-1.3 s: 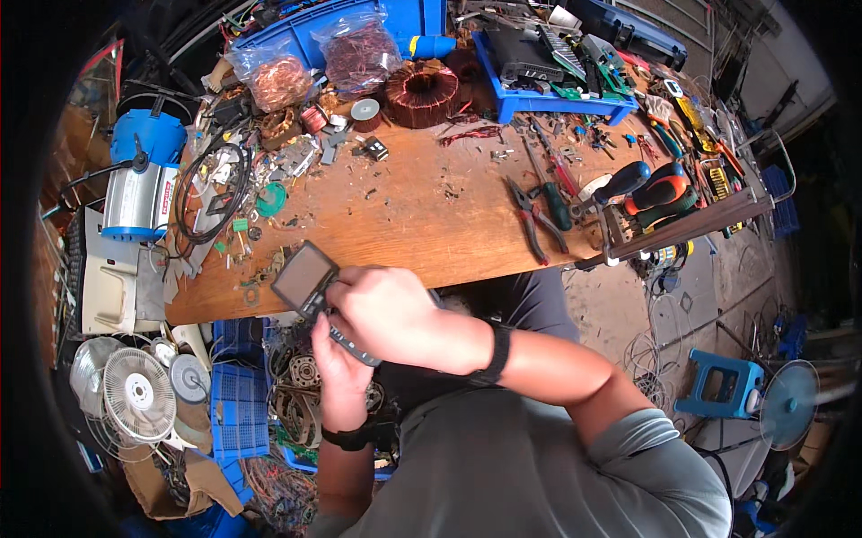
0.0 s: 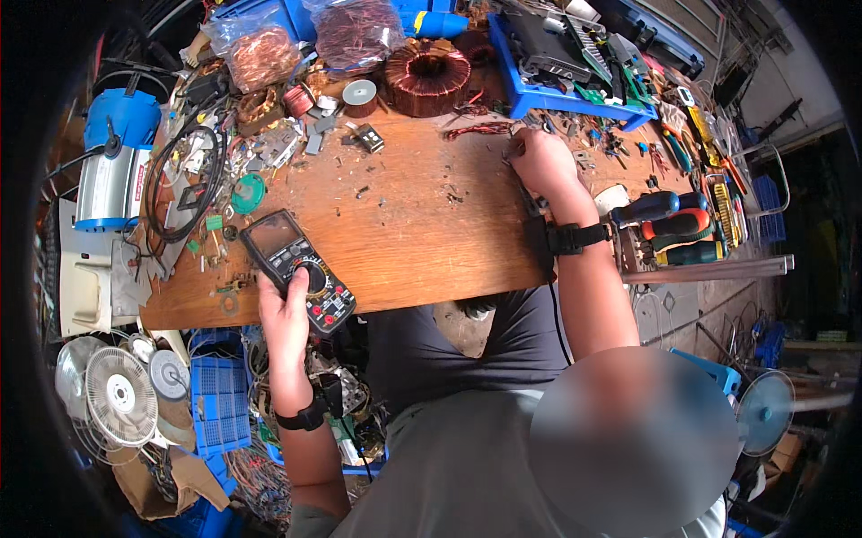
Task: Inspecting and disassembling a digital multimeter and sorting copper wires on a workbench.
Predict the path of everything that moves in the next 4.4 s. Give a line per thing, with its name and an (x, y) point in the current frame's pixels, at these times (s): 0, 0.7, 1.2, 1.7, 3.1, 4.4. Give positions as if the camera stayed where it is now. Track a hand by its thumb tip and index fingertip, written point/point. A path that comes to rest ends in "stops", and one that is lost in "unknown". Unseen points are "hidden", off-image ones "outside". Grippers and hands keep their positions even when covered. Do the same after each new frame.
handful of small metal pieces: hidden hidden (429, 268) (440, 270) (431, 296) (423, 297)
left hand: (296, 271)/(283, 248) (384, 246)/(426, 233) (393, 248)/(430, 243) (407, 247)/(439, 243) (410, 275)/(435, 271) (400, 280)/(430, 274)
right hand: (520, 153)/(519, 150) (447, 249)/(447, 233) (506, 160)/(503, 155) (462, 228)/(463, 214) (446, 275)/(451, 264) (450, 221)/(452, 216)

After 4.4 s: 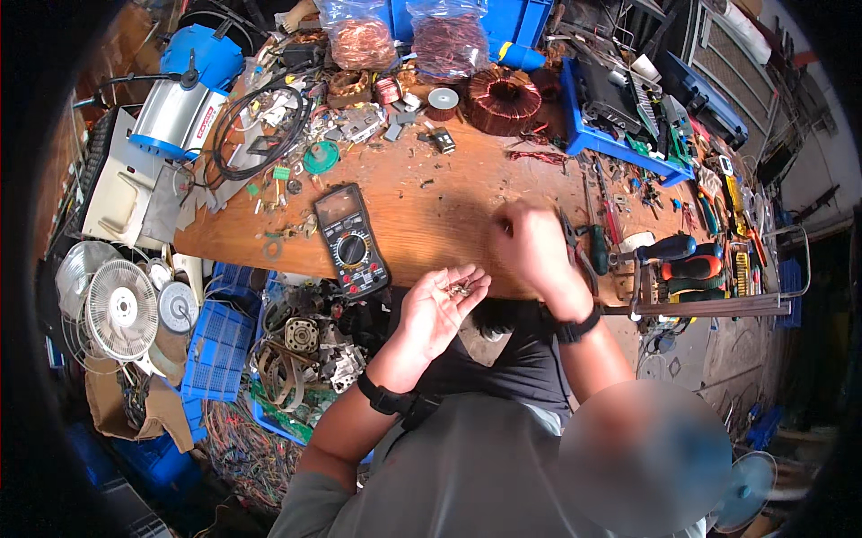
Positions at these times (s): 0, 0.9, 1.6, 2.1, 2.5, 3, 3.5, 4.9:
black digital multimeter: (350, 242) (350, 242) (350, 242) (350, 242) (350, 242) (362, 232) (366, 215) (628, 141)
handful of small metal pieces: (458, 289) (462, 299) (329, 222) hidden hidden hidden hidden hidden
red and black needle-nose pliers: (571, 242) (571, 242) (570, 249) (571, 258) (566, 254) (555, 276) (546, 271) (640, 152)
left hand: (442, 268)/(470, 270) (448, 273)/(474, 276) (307, 208)/(336, 200) (293, 45)/(288, 59) (272, 157)/(271, 149) (382, 261)/(327, 222) (370, 261)/(326, 204) (545, 232)/(605, 96)
right hand: (498, 228)/(500, 224) (480, 291)/(487, 280) (571, 284)/(584, 277) (567, 295)/(581, 284) (561, 290)/(576, 283) (544, 316)/(565, 304) (541, 319)/(560, 297) (627, 213)/(600, 219)

